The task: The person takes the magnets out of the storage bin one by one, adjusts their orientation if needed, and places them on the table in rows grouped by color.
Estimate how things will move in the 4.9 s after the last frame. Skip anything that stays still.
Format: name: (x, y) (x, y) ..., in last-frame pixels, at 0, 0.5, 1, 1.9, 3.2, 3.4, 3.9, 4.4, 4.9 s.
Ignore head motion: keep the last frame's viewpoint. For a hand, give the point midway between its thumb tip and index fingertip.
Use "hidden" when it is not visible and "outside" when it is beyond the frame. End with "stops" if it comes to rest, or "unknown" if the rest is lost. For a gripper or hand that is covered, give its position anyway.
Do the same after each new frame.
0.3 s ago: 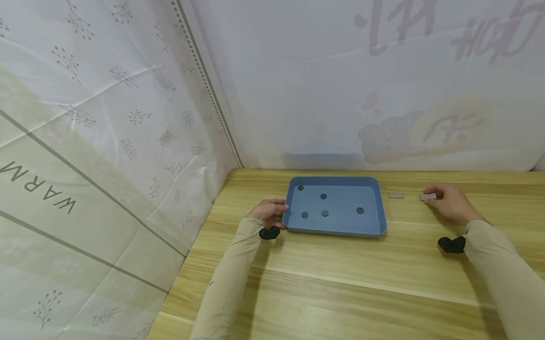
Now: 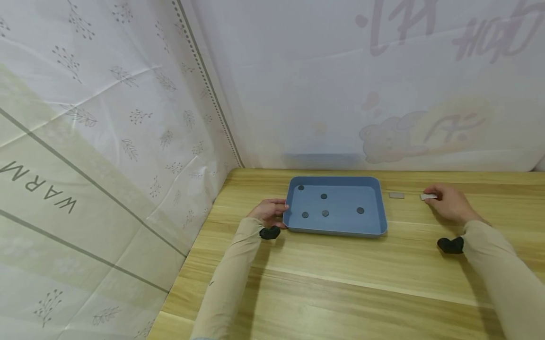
right hand: (420, 197) (420, 197) (420, 196) (421, 197) (416, 194) (407, 187) (378, 186) (360, 199) (355, 209)

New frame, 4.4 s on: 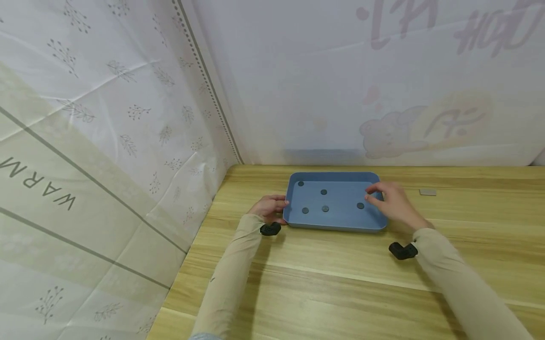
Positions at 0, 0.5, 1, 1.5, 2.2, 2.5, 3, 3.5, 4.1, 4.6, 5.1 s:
dark round magnet: (360, 206) (360, 206) (360, 206) (360, 205) (359, 206) (359, 206) (359, 206) (359, 207) (359, 207) (361, 202) (366, 192)
right hand: (360, 194) (356, 205) (356, 208) (355, 209) (355, 209) (355, 210) (355, 210) (355, 210) (354, 209) (356, 205) (358, 193)

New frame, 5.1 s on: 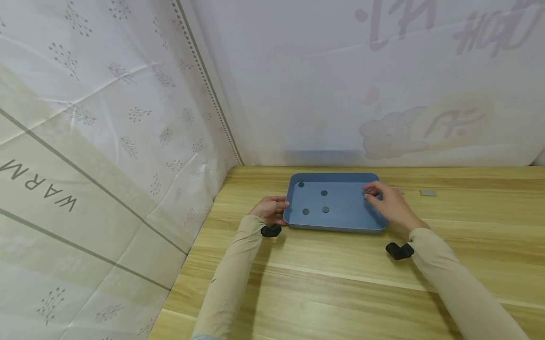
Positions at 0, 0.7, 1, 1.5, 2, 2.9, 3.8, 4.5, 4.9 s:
dark round magnet: (366, 193) (376, 190) (381, 190) (392, 190) (399, 191) (397, 197) (394, 200) stops
right hand: (359, 194) (368, 191) (374, 190) (385, 190) (391, 191) (390, 198) (387, 201) stops

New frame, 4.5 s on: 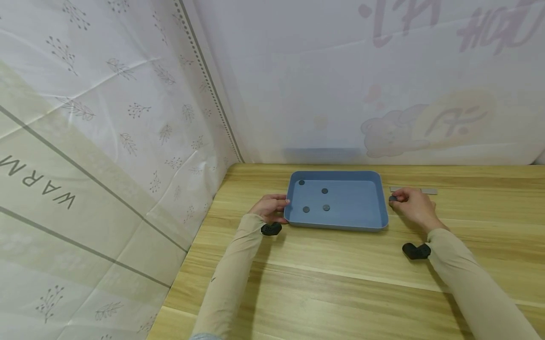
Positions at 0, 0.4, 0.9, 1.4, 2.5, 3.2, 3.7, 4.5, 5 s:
right hand: (387, 200) (386, 200) (386, 199) (386, 199) (386, 200) (395, 186) (370, 180) (327, 197) (321, 207)

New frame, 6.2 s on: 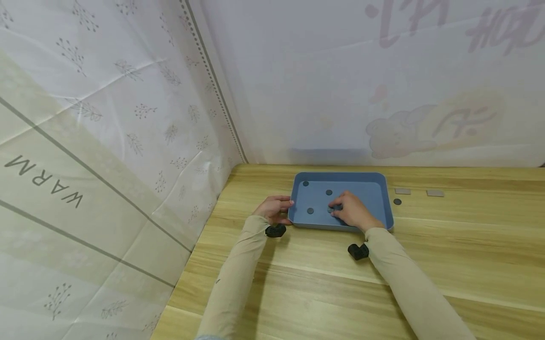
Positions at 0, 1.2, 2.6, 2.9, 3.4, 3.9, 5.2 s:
dark round magnet: (330, 211) (331, 211) (334, 199) (335, 197) (337, 196) (342, 194) (367, 191)
right hand: (325, 211) (326, 214) (329, 200) (327, 198) (330, 198) (334, 195) (360, 192)

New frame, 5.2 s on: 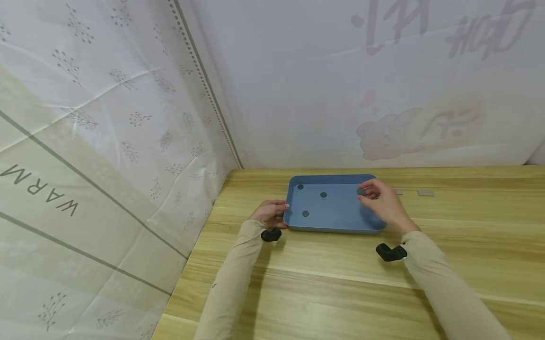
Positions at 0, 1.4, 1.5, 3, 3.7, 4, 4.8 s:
dark round magnet: (360, 192) (395, 191) (398, 191) (402, 195) (403, 199) stops
right hand: (353, 193) (389, 190) (392, 190) (397, 196) (397, 200) stops

